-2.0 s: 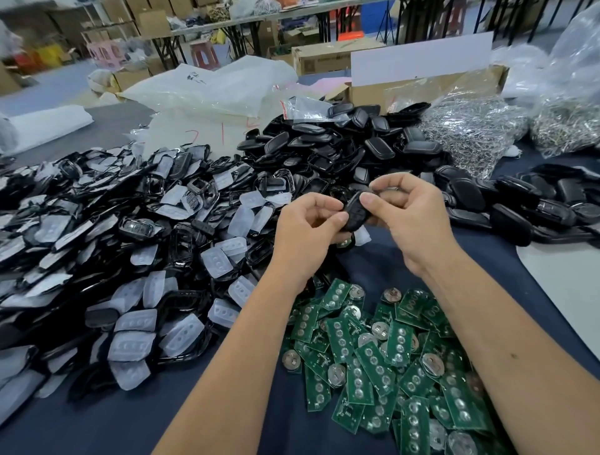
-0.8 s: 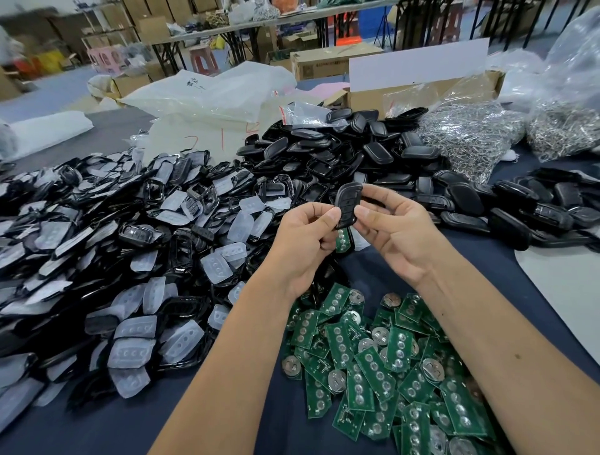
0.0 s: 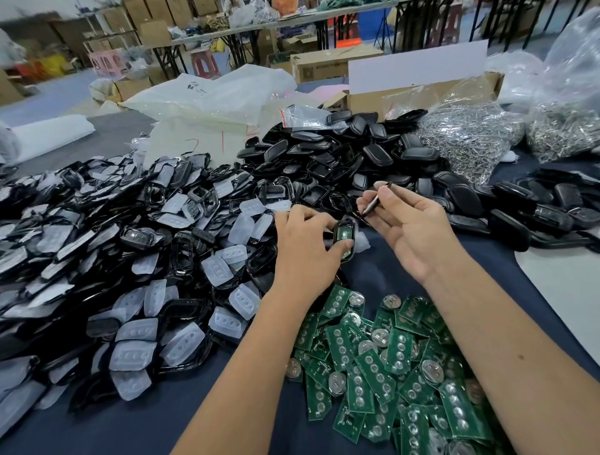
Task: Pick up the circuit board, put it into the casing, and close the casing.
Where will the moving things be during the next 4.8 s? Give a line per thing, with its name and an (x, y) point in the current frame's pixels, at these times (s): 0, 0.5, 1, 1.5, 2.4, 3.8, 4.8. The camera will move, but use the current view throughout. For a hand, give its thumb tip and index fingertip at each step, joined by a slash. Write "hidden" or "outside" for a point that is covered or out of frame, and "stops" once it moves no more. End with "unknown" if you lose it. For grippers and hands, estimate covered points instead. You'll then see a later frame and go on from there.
black key fob cover with buttons: (371, 204) (353, 217) (351, 223) (348, 220) (348, 219) (346, 229) (332, 211)
black casing half with circuit board: (344, 238) (320, 220) (326, 222) (343, 223) (344, 221) (346, 232) (332, 214)
left hand: (348, 238)/(336, 227) (315, 216)/(320, 217) (324, 221)/(327, 219) (344, 222)/(344, 221) (338, 231)/(341, 218) (339, 242)/(340, 220) (341, 237)/(325, 217)
right hand: (380, 194)/(374, 191) (364, 211)/(351, 202) (360, 216)/(349, 207) (353, 220)/(354, 213) (351, 221)/(350, 200) (340, 241)/(340, 226) (341, 221)/(349, 194)

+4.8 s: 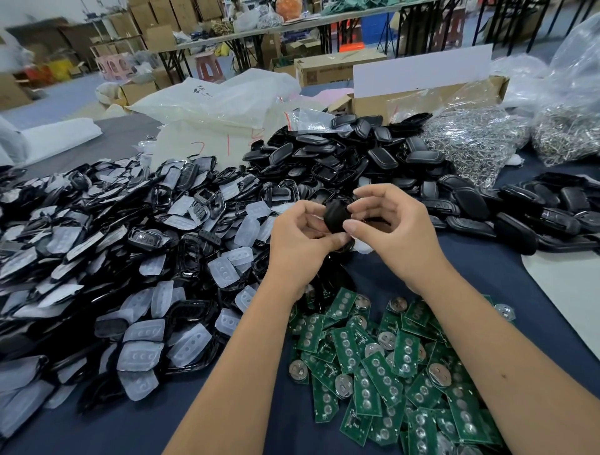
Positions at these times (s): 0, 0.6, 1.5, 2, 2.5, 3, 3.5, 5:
black key fob cover with buttons: (337, 214) (332, 216) (335, 220) (339, 215) (335, 219) (365, 203) (461, 181) (492, 193)
black casing half with circuit board: (337, 217) (332, 219) (335, 223) (339, 218) (335, 222) (365, 205) (461, 183) (492, 196)
left hand: (346, 239)/(330, 219) (354, 238)/(341, 216) (356, 244)/(341, 222) (337, 222)/(324, 207) (337, 228)/(321, 223) (350, 205)/(346, 196) (449, 162)/(440, 195) (322, 196)/(310, 198)
right hand: (347, 224)/(355, 197) (350, 212)/(347, 214) (355, 215)/(359, 230) (353, 215)/(357, 222) (354, 216)/(357, 221) (381, 197)/(379, 211) (464, 189)/(460, 191) (361, 226)/(373, 223)

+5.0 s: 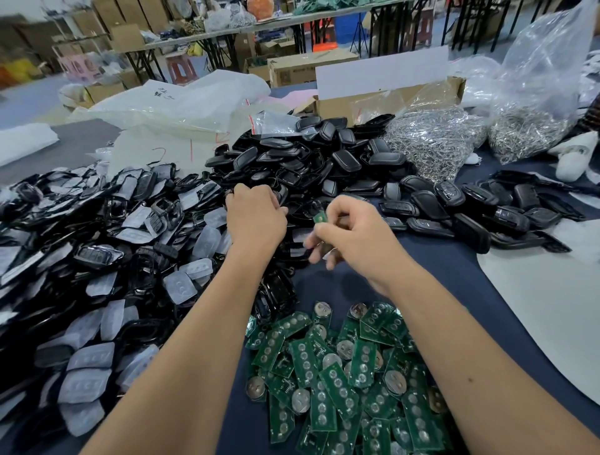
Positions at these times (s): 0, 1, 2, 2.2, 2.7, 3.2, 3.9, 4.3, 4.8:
green circuit board: (322, 228) (314, 218) (307, 231) (307, 230) (297, 229) (182, 203) (62, 235) (251, 215) (314, 259)
black casing half: (278, 194) (302, 227) (301, 235) (301, 234) (295, 230) (177, 202) (57, 235) (244, 212) (313, 261)
black key fob cover with buttons: hidden hidden hidden hidden hidden hidden hidden (272, 180) (316, 214)
left hand: (286, 202)/(274, 204) (282, 228)/(291, 223) (298, 232)/(298, 222) (299, 233)/(297, 223) (289, 231)/(292, 219) (181, 204)/(189, 216) (50, 238)/(59, 238) (247, 208)/(241, 197) (300, 221)/(300, 210)
right hand: (322, 232)/(332, 228) (323, 211)/(329, 216) (312, 225)/(323, 229) (311, 225)/(325, 229) (307, 229)/(308, 223) (209, 201)/(215, 206) (140, 220)/(147, 233) (279, 179)/(271, 180) (322, 216)/(322, 213)

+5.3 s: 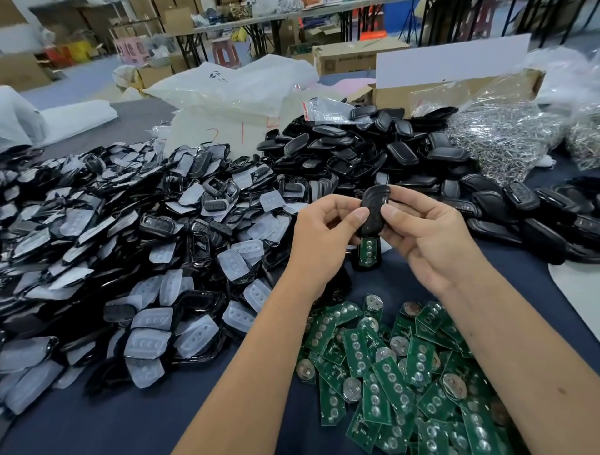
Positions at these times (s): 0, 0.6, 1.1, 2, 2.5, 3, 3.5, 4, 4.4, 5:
green circuit board: (368, 251) (368, 251) (368, 251) (344, 216) (343, 219) (361, 214) hidden hidden hidden hidden
black casing half: (367, 253) (367, 253) (367, 253) (344, 216) (344, 219) (362, 215) (375, 219) (374, 221) (371, 224) (374, 229)
black key fob cover with buttons: (373, 208) (380, 200) (375, 205) (384, 211) (373, 223) (378, 221) (380, 215) (377, 218) (373, 222) (374, 227)
left hand: (360, 213)/(363, 212) (367, 218)/(370, 214) (364, 228)/(365, 226) (342, 209)/(344, 211) (344, 222)/(346, 222) (357, 223)/(357, 217) (368, 229)/(377, 219) (373, 239)/(375, 226) (359, 239)/(367, 219) (359, 243)/(367, 226)
right hand: (384, 212)/(381, 193) (390, 203)/(392, 187) (372, 204)/(384, 200) (397, 206)/(383, 196) (383, 217)/(368, 208) (381, 216)/(377, 210) (370, 217)/(381, 208) (368, 218)/(377, 217) (366, 226)/(372, 199) (365, 234)/(368, 223)

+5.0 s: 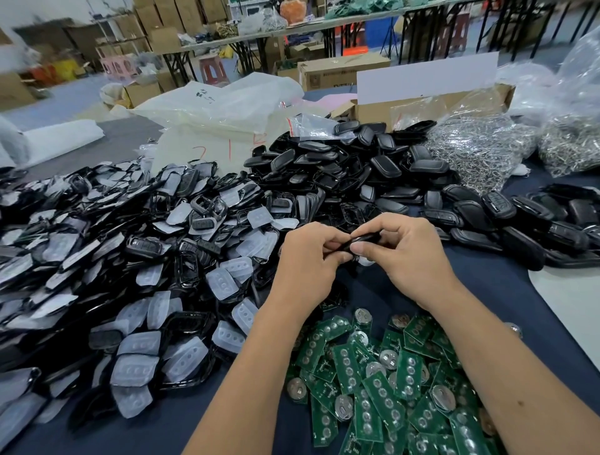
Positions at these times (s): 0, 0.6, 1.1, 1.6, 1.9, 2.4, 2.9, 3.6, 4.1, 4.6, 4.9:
black casing half: (359, 243) (359, 242) (360, 239) (345, 226) (338, 223) (344, 227) (343, 230) (343, 226) (405, 198) (541, 201) (541, 201)
black key fob cover with buttons: (359, 240) (359, 239) (360, 236) (345, 224) (339, 220) (344, 224) (344, 227) (343, 223) (407, 196) (542, 199) (542, 199)
left hand: (346, 256)/(353, 239) (349, 256)/(352, 235) (347, 252)/(352, 233) (349, 247)/(343, 226) (349, 239)/(336, 226) (353, 243)/(341, 229) (352, 247)/(342, 231) (345, 242)/(338, 225) (378, 205)/(380, 194) (395, 197)/(414, 193) (406, 199)/(437, 190)
right hand: (351, 248)/(353, 237) (349, 247)/(348, 240) (349, 244)/(349, 238) (353, 232)/(359, 209) (360, 219)/(354, 226) (364, 215)/(355, 228) (360, 216)/(362, 240) (355, 226)/(354, 225) (399, 207)/(391, 211) (471, 209)/(461, 201) (467, 217)/(461, 207)

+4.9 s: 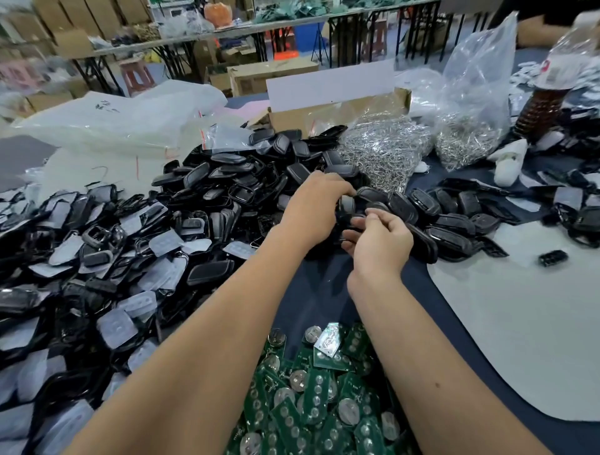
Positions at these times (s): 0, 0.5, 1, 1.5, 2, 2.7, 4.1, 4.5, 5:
green circuit board: (275, 343) (275, 343) (275, 343) (275, 343) (275, 343) (275, 343) (275, 343) (269, 349) (259, 248)
black casing half: hidden hidden hidden hidden hidden hidden (276, 200) (232, 226) (237, 246)
left hand: (319, 206)/(348, 194) (356, 201)/(353, 188) (327, 184)/(317, 183) (331, 203)/(357, 188) (305, 191)/(314, 190) (337, 209)/(345, 201) (280, 203)/(278, 207) (227, 224)/(236, 211) (238, 256)/(234, 244)
right hand: (373, 219)/(367, 210) (369, 219)/(363, 211) (365, 220)/(361, 213) (364, 221)/(361, 212) (361, 222)/(356, 213) (345, 220)/(339, 216) (278, 350)/(292, 326) (266, 351)/(268, 334) (262, 254)/(256, 243)

